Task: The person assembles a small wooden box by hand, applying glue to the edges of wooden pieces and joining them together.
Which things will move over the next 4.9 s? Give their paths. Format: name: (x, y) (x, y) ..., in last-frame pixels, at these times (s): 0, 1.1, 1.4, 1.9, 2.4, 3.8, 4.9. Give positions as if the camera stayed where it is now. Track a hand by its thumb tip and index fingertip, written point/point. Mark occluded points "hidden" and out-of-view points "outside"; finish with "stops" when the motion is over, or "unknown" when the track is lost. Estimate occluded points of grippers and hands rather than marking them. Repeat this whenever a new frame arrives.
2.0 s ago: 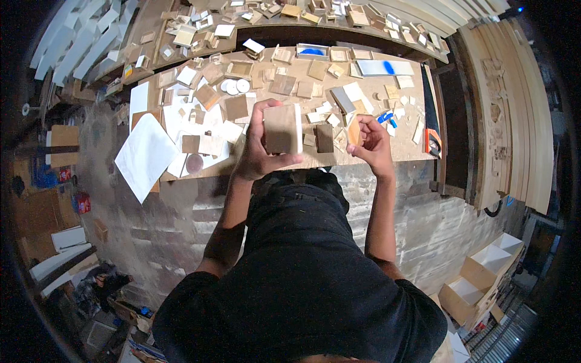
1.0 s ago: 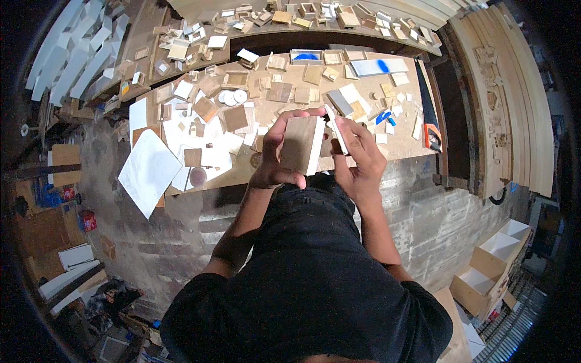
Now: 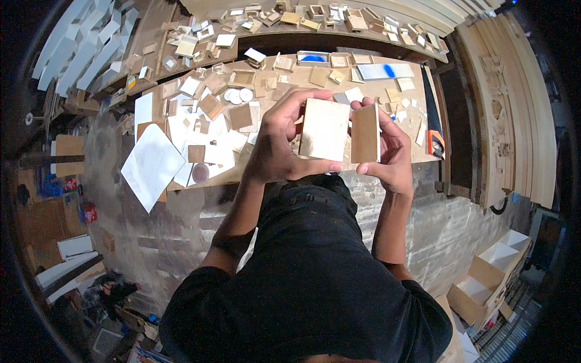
thick wooden block: (324, 130) (342, 146) (341, 146) (347, 149) (354, 151) (363, 173) (358, 150)
thin wooden panel with white back: (365, 133) (372, 141) (371, 142) (376, 146) (383, 147) (392, 170) (386, 151)
left hand: (340, 168)/(327, 95) (355, 190)/(346, 113) (353, 185)/(347, 117) (359, 190)/(351, 120) (365, 193)/(358, 122) (367, 186)/(384, 155) (366, 177)/(365, 116)
right hand: (352, 171)/(368, 99) (358, 179)/(374, 117) (362, 171)/(373, 123) (367, 175)/(380, 126) (374, 175)/(386, 129) (378, 205)/(394, 158) (382, 167)/(377, 153)

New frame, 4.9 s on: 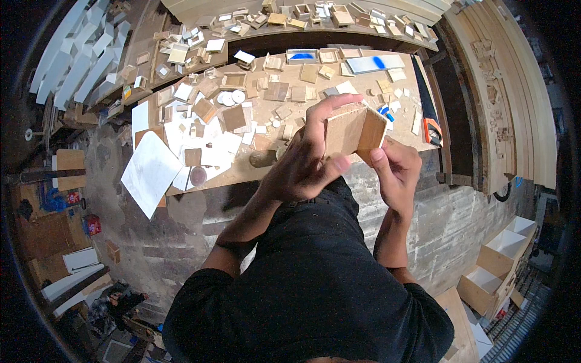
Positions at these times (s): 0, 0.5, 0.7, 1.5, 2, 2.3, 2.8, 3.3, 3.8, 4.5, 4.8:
thick wooden block: (343, 132) (345, 131) (354, 140) (350, 141) (333, 128) (328, 125) (330, 125) (328, 126) (317, 120) (321, 128) (325, 129)
thin wooden panel with white back: (372, 131) (372, 128) (376, 129) (368, 124) (350, 104) (340, 98) (343, 99) (342, 100) (341, 103) (346, 112) (350, 112)
left hand: (353, 157)/(345, 97) (340, 144)/(327, 83) (351, 171)/(345, 105) (358, 171)/(334, 116) (338, 142)/(307, 91) (327, 137)/(299, 95) (329, 138)/(303, 97) (328, 140)/(301, 98) (287, 114)/(304, 101) (292, 121)/(310, 108) (296, 121)/(315, 108)
right hand: (370, 149)/(365, 136) (380, 135)/(365, 132) (380, 136)/(365, 130) (349, 183)/(371, 108) (344, 166)/(371, 93) (340, 155)/(371, 94) (341, 155)/(372, 95) (341, 156)/(373, 95) (345, 141)/(364, 95) (349, 148)/(368, 107) (353, 148)/(373, 109)

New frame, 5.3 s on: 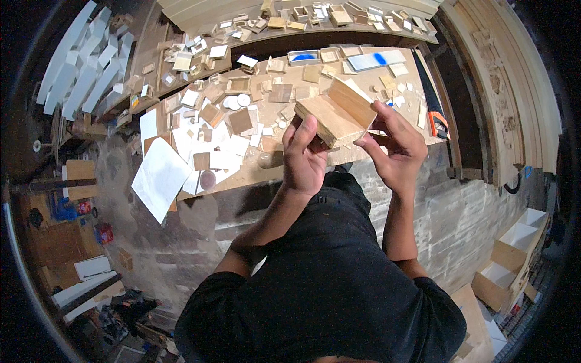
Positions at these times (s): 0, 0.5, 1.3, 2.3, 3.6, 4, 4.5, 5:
thick wooden block: (329, 122) (339, 129) (343, 136) (255, 134) (335, 111) (358, 97) (339, 135) (318, 158)
thin wooden panel with white back: (352, 102) (350, 99) (349, 110) (267, 117) (340, 91) (357, 71) (341, 101) (321, 121)
thin glue applicator stick: hidden hidden hidden hidden hidden (411, 87) (353, 115) (322, 135)
left hand: (301, 117)/(315, 102) (345, 151)/(316, 97) (355, 160)/(322, 109) (235, 139)/(245, 122) (333, 115)/(311, 97) (376, 117)/(325, 76) (355, 155)/(319, 104) (336, 177)/(295, 125)
right hand: (359, 136)/(373, 101) (357, 161)/(376, 99) (351, 161)/(355, 109) (371, 132)/(372, 131) (346, 145)/(347, 142) (399, 91)/(403, 83) (355, 125)/(362, 106) (331, 144)/(335, 127)

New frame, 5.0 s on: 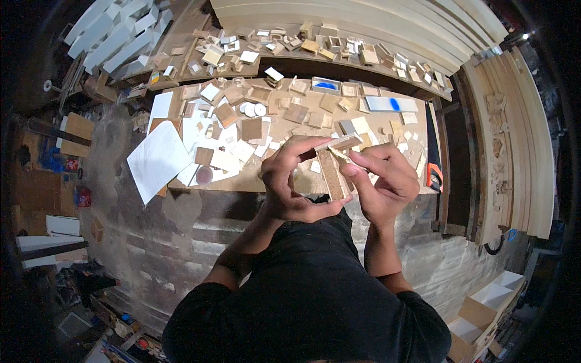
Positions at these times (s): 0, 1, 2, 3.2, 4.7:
thick wooden block: (332, 174) (336, 162) (325, 158) (332, 159) (395, 137)
thin wooden panel with white back: (343, 142) (348, 131) (337, 132) (348, 133) (391, 115)
thin glue applicator stick: (341, 155) (347, 145) (347, 153) (342, 147) (404, 139)
left hand: (343, 196)/(321, 140) (349, 188)/(322, 129) (336, 185)/(306, 125) (345, 183)/(319, 130) (401, 151)/(381, 116)
right hand: (346, 165)/(355, 150) (354, 156)/(363, 142) (351, 162)/(359, 150) (349, 158)/(356, 147) (408, 144)/(407, 140)

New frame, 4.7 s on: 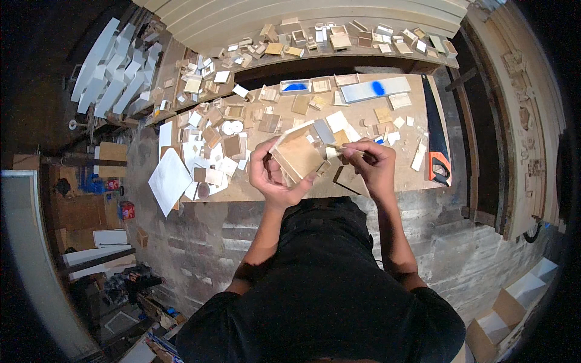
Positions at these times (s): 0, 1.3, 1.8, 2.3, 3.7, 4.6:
thick wooden block: (298, 158) (207, 153) (204, 149) (211, 142) (263, 140) (296, 156)
thin wooden panel with white back: (290, 133) (207, 137) (212, 134) (218, 128) (253, 123) (288, 139)
thin glue applicator stick: (340, 148) (311, 160) (338, 174) hidden hidden hidden
left hand: (311, 172)/(274, 140) (196, 162)/(202, 145) (186, 149)/(206, 137) (194, 145)/(208, 132) (281, 145)/(242, 134) (263, 161)/(268, 124)
right hand: (346, 152)/(344, 147) (306, 161)/(309, 159) (337, 174)/(344, 169) (343, 184)/(349, 181) (357, 156)/(365, 152) (292, 177)/(298, 132)

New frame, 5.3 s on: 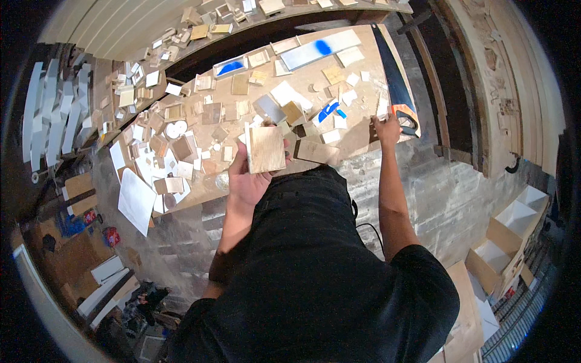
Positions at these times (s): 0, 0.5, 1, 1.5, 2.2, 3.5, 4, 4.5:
thick wooden block: (267, 150) (272, 145) (263, 132) (231, 144) (172, 174) (181, 172) stops
thin wooden panel with white back: (249, 150) (252, 144) (243, 120) (213, 134) (158, 178) (166, 174) stops
long white wooden strip: (382, 107) (373, 104) (335, 99) (359, 102) hidden hidden hidden hidden
small yellowish wooden square: (292, 113) (292, 113) (292, 113) (292, 113) (292, 113) (292, 113) (306, 111) (329, 98)
left hand: (232, 142)/(267, 130) (240, 138)/(274, 126) (232, 125)/(274, 120) (208, 149)/(224, 134) (151, 184)/(159, 169) (160, 181)/(173, 163) (158, 184)/(175, 167) (161, 181)/(178, 163)
right hand: (375, 115)/(388, 116) (374, 114)/(375, 112) (334, 117)/(340, 78) (359, 107)/(365, 103) (352, 121)/(363, 113) (313, 102)/(326, 88) (311, 113)/(319, 99) (337, 101)/(347, 92)

